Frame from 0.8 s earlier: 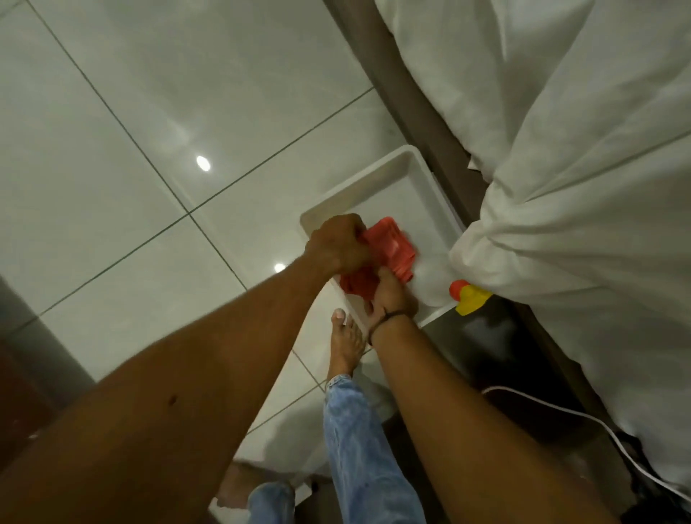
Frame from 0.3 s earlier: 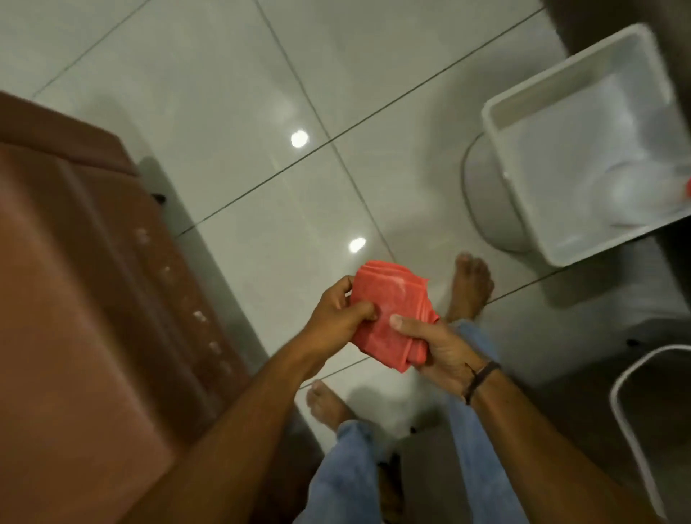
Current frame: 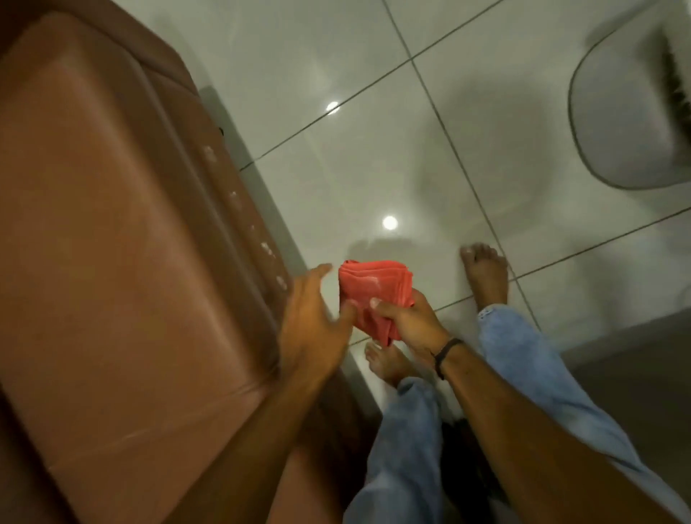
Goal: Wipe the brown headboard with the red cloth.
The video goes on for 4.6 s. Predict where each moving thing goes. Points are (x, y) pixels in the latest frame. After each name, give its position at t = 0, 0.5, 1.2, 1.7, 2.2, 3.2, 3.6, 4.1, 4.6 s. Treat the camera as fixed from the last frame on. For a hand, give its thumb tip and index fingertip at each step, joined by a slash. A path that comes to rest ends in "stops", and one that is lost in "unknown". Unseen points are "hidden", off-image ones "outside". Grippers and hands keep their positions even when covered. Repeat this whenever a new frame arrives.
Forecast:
folded red cloth: (375, 295) (298, 301) (305, 334) (286, 279) (245, 214) (205, 164) (190, 123) (195, 98) (173, 69)
left hand: (351, 300)/(331, 264) (190, 240)/(150, 207) (189, 242)/(150, 208) (186, 240)/(151, 205) (140, 178)/(102, 145) (105, 111)/(67, 72) (116, 119)/(79, 81) stops
right hand: (370, 304)/(368, 288) (295, 306)/(293, 290) (294, 339)/(290, 324) (274, 287)/(269, 276) (244, 219)/(245, 204) (195, 175)/(186, 156) (180, 132)/(170, 115) (186, 103)/(188, 103) (164, 69)/(170, 68)

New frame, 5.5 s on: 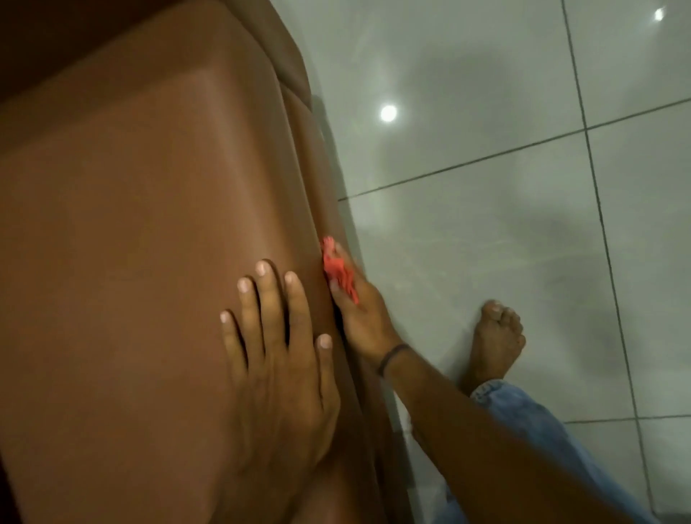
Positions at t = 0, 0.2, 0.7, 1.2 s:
folded red cloth: (338, 269) (360, 348) (391, 451) (515, 433)
left hand: (318, 333)/(284, 275) (320, 367)/(285, 310) (340, 444)/(305, 393) (453, 467)/(416, 389)
right hand: (330, 277)/(329, 244) (346, 363)/(345, 325) (380, 465)/(380, 424) (532, 425)/(499, 403)

